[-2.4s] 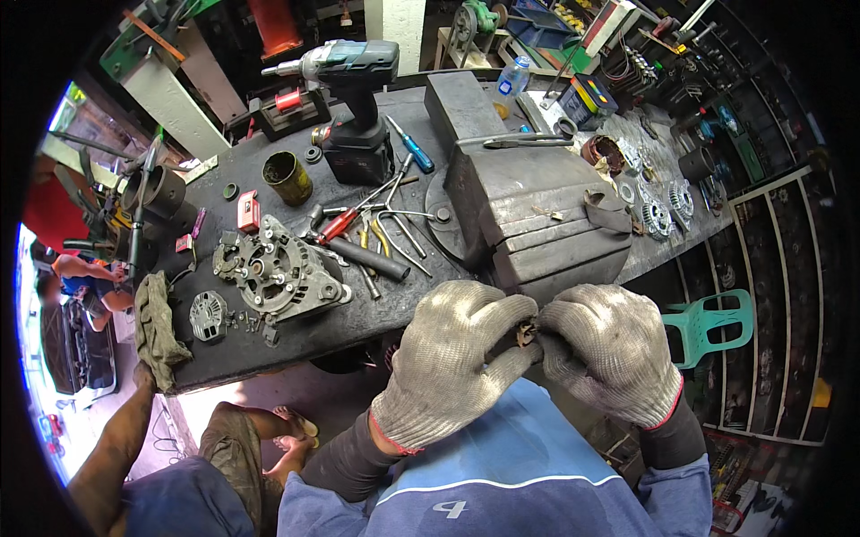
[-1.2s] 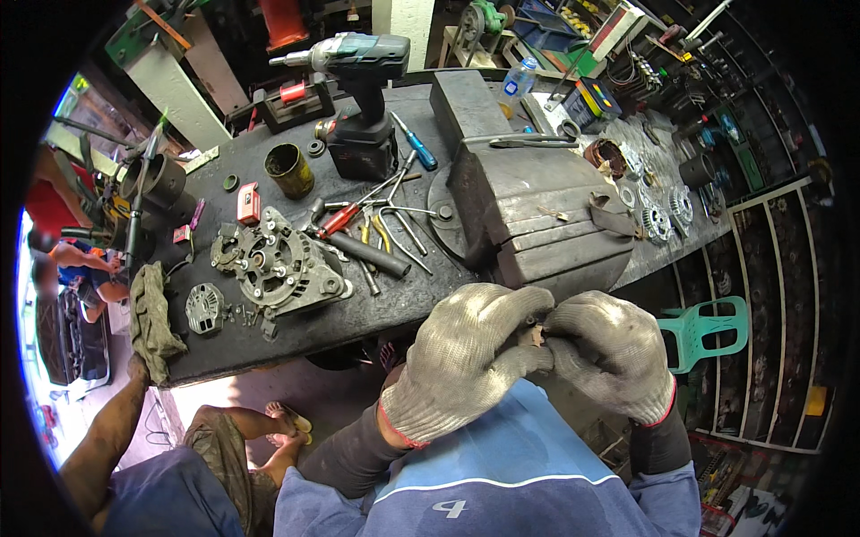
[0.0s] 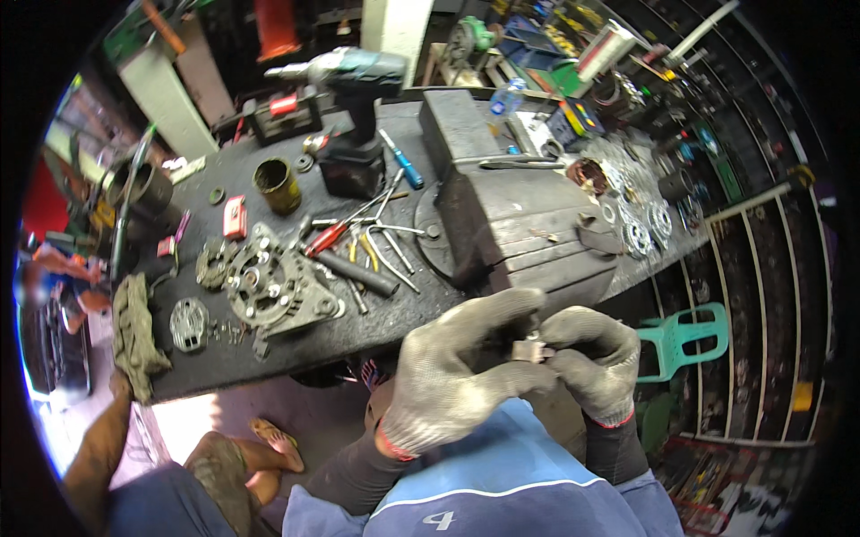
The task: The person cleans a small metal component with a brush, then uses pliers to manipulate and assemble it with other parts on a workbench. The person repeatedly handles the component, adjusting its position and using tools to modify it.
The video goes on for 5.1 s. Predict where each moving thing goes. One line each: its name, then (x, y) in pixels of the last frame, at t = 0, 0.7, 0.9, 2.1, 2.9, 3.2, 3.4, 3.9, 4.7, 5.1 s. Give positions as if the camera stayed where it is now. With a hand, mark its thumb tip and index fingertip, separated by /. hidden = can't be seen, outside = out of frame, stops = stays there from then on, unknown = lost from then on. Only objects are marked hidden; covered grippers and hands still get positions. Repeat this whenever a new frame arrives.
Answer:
small metal brush holder component: (529, 349) (523, 353) (525, 345) (524, 338) (532, 345) (542, 348) (547, 352) (560, 367) (566, 383) (564, 381)
left hand: (545, 384)/(525, 295) (531, 379)/(504, 306) (533, 370)/(505, 305) (495, 324)/(496, 305) (513, 325)/(507, 313) (540, 351)/(524, 321) (552, 374)/(531, 329) (571, 401)/(561, 341) (580, 421)/(584, 350) (576, 420)/(578, 350)
right hand: (542, 366)/(546, 336) (538, 366)/(544, 345) (535, 364)/(548, 337) (543, 348)/(549, 312) (547, 347)/(554, 313) (553, 357)/(559, 321) (557, 365)/(567, 333) (566, 376)/(573, 347) (573, 394)/(573, 359) (574, 396)/(577, 363)

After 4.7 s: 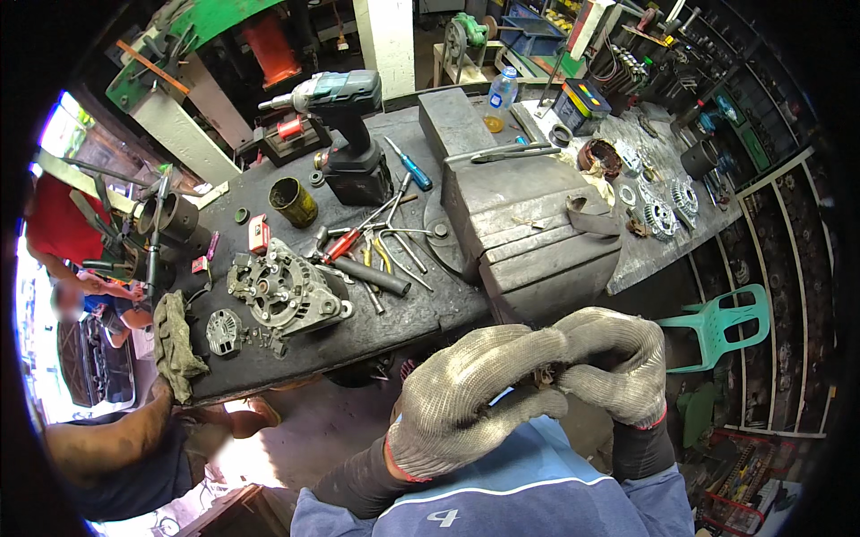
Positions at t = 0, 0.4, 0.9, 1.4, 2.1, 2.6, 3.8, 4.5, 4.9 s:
small metal brush holder component: (544, 376) (541, 374) (538, 373) (535, 376) (528, 378) (534, 364) (515, 330) (519, 310) (523, 307)
left hand: (562, 417)/(556, 341) (558, 416)/(550, 340) (551, 410)/(546, 338) (545, 418)/(540, 346) (544, 420)/(535, 344) (535, 394)/(523, 343) (498, 312)/(506, 306) (501, 330)/(506, 289) (506, 330)/(505, 281)
right hand: (556, 388)/(555, 351) (557, 390)/(557, 355) (557, 389)/(554, 358) (552, 395)/(548, 363) (542, 397)/(543, 364) (530, 376)/(533, 346) (517, 353)/(524, 305) (516, 333)/(523, 286) (520, 330)/(525, 284)

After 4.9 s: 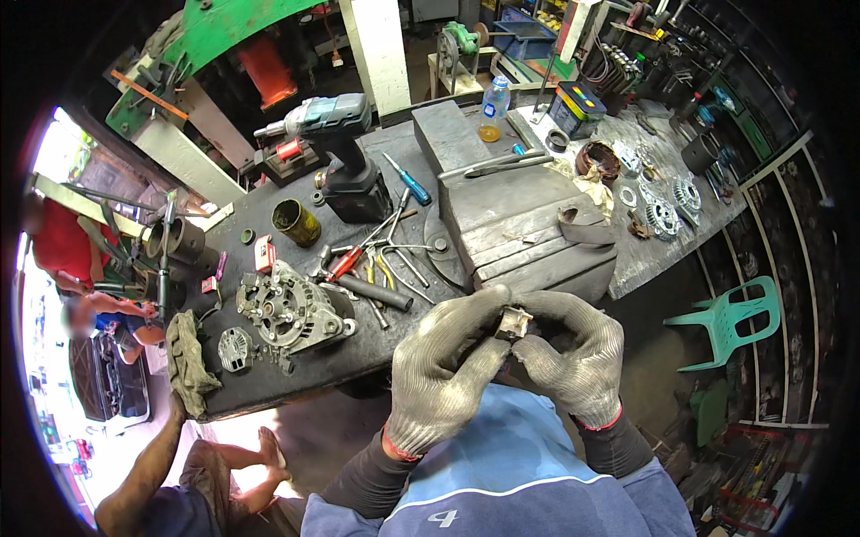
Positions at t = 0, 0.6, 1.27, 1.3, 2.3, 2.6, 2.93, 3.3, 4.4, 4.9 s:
small metal brush holder component: (513, 324) (523, 320) (518, 330) (518, 330) (517, 322) (493, 320) (479, 317) (461, 303) (499, 319) (476, 305)
left hand: (498, 346)/(495, 298) (499, 355)/(507, 300) (499, 361)/(506, 308) (500, 361)/(506, 308) (492, 338)/(512, 295) (479, 328)/(481, 297) (470, 325)/(470, 291) (443, 312)/(472, 283) (478, 331)/(494, 305) (441, 313)/(471, 298)
right hand: (511, 346)/(515, 300) (516, 343)/(517, 300) (509, 349)/(514, 307) (509, 350)/(514, 307) (506, 339)/(510, 297) (498, 343)/(498, 302) (495, 346)/(496, 307) (523, 325)/(524, 299) (517, 332)/(521, 306) (507, 333)/(513, 290)

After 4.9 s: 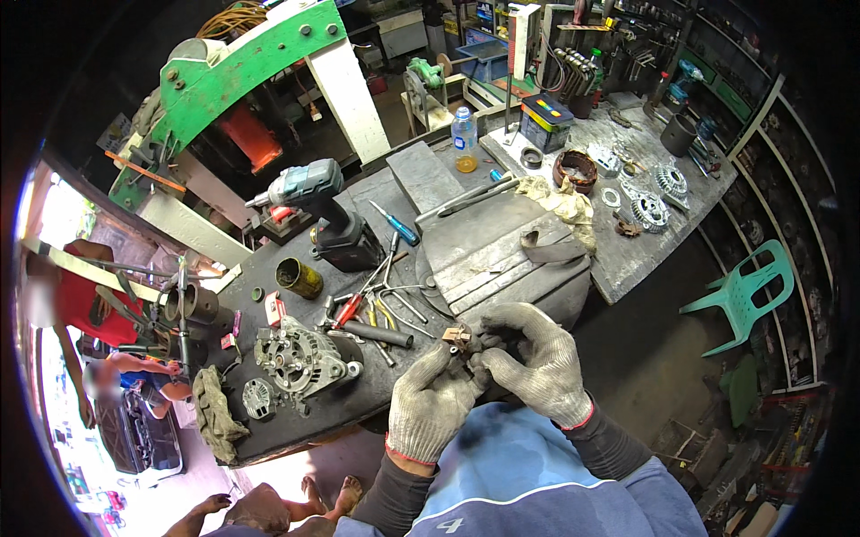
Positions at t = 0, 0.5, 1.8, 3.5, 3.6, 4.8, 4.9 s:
small metal brush holder component: (457, 337) (481, 350) (418, 373) (392, 396) (392, 397) (337, 418) (331, 422)
left hand: (429, 347)/(455, 330) (461, 355)/(483, 346) (389, 369)/(422, 372) (380, 407)/(385, 380) (379, 407)/(383, 382) (331, 426)/(311, 420) (330, 430)/(309, 424)
right hand: (485, 359)/(486, 319) (500, 366)/(491, 334) (500, 385)/(493, 356) (463, 413)/(448, 386) (453, 414)/(437, 387) (353, 411)/(342, 398) (342, 417)/(331, 403)

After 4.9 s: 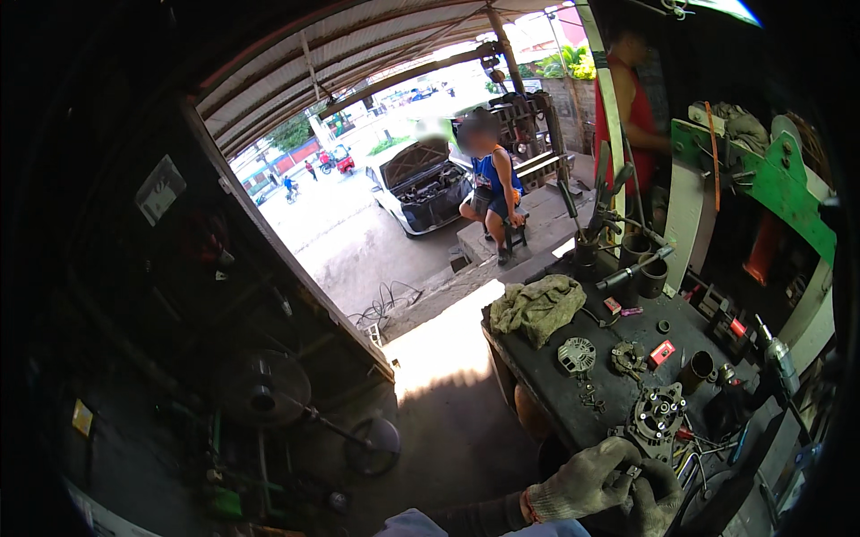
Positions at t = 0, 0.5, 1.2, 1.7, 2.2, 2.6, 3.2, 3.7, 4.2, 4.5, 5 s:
small metal brush holder component: (632, 473) (613, 417) (587, 355) (607, 366) (605, 373) (597, 372) (606, 388) (611, 367) (603, 354) (601, 344) (627, 354)
long thin metal rod brush: hidden hidden hidden hidden hidden hidden hidden hidden (692, 516) (690, 511) (707, 495)
left hand: (629, 476)/(634, 459) (607, 415)/(612, 391) (577, 356)/(599, 337) (594, 365)/(621, 348) (599, 376)/(616, 358) (587, 368)/(606, 362) (604, 379)/(613, 383) (599, 352)/(613, 357) (594, 344)/(605, 350) (594, 333)/(608, 338) (618, 343)/(624, 354)
right hand: (635, 479)/(640, 464) (616, 424)/(622, 413) (577, 361)/(596, 354) (598, 371)/(616, 365) (605, 375)/(615, 370) (606, 391)/(621, 383) (680, 498)/(677, 499) (690, 497)/(685, 502) (675, 513)/(685, 522) (682, 508)/(685, 510) (706, 492)/(710, 484)

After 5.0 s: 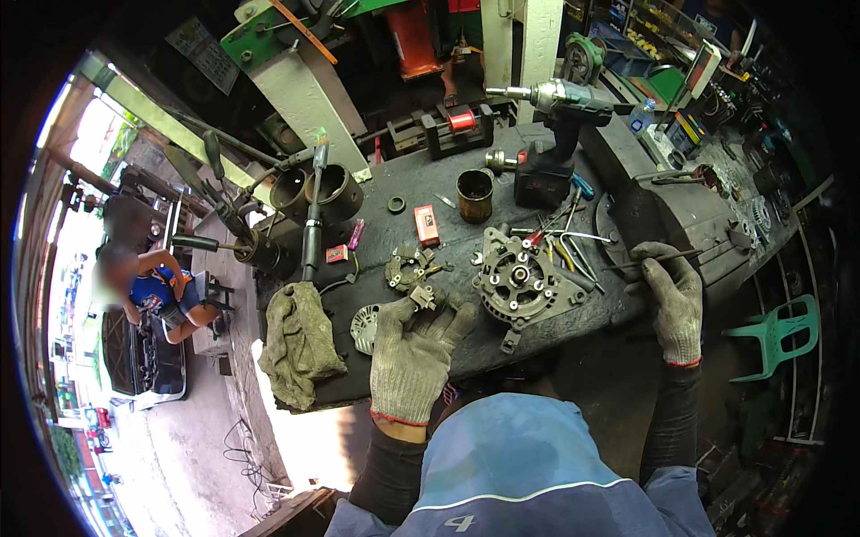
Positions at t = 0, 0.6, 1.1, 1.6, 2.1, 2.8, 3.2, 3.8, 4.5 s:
small metal brush holder component: (423, 297) (417, 338) (406, 352) (422, 321) (450, 337) (464, 351) (469, 350) (474, 356) (425, 358)
long thin metal rod brush: (652, 260) (510, 158) (499, 170) (566, 178) (560, 309) (563, 344) (573, 343) (581, 343) (613, 259)
left hand: (401, 301)/(421, 300) (408, 343)/(395, 326) (403, 357)/(384, 338) (416, 327)/(390, 298) (448, 350)/(420, 297) (453, 360)/(452, 323) (455, 359)/(458, 327) (459, 362)/(465, 325) (409, 363)/(413, 340)
right hand: (648, 261)/(639, 250) (496, 176)/(492, 170) (480, 193)/(477, 188) (574, 179)/(566, 168) (580, 333)/(575, 291) (589, 386)/(581, 362) (593, 374)/(595, 361) (599, 374)/(594, 358) (626, 269)/(623, 261)

